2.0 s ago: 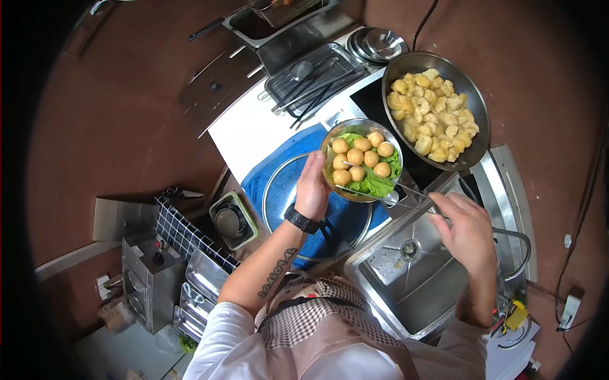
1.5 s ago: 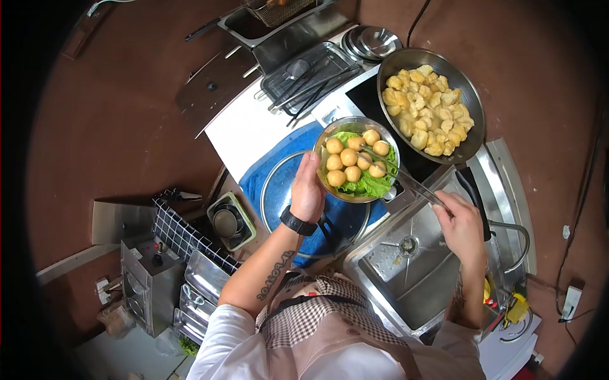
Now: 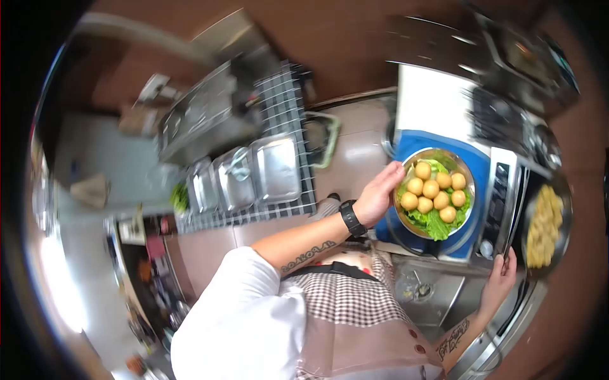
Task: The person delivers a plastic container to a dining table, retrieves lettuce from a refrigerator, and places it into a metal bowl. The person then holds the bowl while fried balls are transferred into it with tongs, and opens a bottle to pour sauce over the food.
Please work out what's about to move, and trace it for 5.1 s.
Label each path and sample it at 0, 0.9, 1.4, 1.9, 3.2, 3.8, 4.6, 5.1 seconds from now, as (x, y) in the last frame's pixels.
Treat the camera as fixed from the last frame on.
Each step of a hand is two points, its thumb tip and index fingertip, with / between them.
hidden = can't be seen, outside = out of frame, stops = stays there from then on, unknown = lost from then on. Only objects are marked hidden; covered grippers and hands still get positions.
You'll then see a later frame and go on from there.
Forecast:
metal bowl of fried balls and lettuce: (434, 194) (218, 214) (260, 194) (300, 170) (181, 254) (144, 278) (124, 246) (124, 231)
glass lid with black handle: (433, 213) (433, 213) (431, 207) (550, 237) hidden hidden hidden hidden
left hand: (395, 168)/(406, 166) (198, 221)/(205, 211) (230, 194)/(241, 185) (261, 167)/(280, 160) (175, 271)/(180, 264) (146, 292)/(147, 287) (123, 253)/(124, 251) (122, 234)/(125, 233)
right hand: (498, 257)/(504, 247) (273, 206)/(282, 186) (435, 240)/(451, 230) (550, 271)/(559, 267) (221, 247)/(229, 245) (169, 251)/(174, 249) (111, 232)/(110, 228) (114, 208)/(114, 202)

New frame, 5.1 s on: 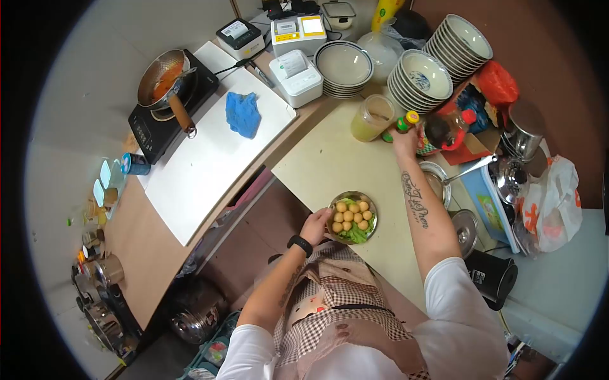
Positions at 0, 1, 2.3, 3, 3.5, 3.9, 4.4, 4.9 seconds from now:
metal bowl of fried balls and lettuce: (352, 218) (354, 202) stops
sauce bottle with green neck label: (400, 128) (318, 308) (351, 230) (348, 229) (348, 227) (345, 226) (345, 225) (350, 226)
yellow bottle cap: (412, 117) (298, 294) (255, 265) (242, 266) (245, 268) (245, 269) (245, 271) (234, 241)
left hand: (330, 210)/(335, 210) (301, 304)/(308, 287) (255, 253)/(258, 268) (242, 254)/(245, 269) (243, 257)/(246, 270) (242, 258)/(246, 272) (241, 260)/(245, 275) (238, 243)/(234, 239)
right hand: (391, 128)/(405, 122) (314, 323)/(310, 294) (359, 242)/(368, 225) (356, 241)/(366, 224) (357, 239)/(365, 221) (355, 238)/(364, 221) (353, 236)/(365, 220) (362, 239)/(371, 221)

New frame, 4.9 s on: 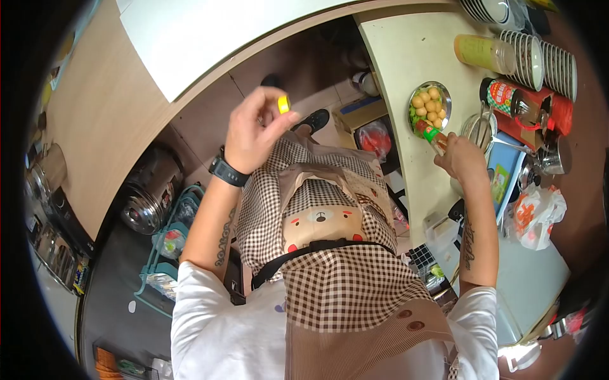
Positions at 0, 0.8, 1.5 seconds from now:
yellow bottle cap: (284, 104) (242, 16) (240, 15)
left hand: (292, 110)/(280, 101) (250, 25)/(235, 4) (440, 153)/(457, 134)
right hand: (440, 159)/(454, 145) (451, 166)/(458, 148) (445, 156)/(455, 147)

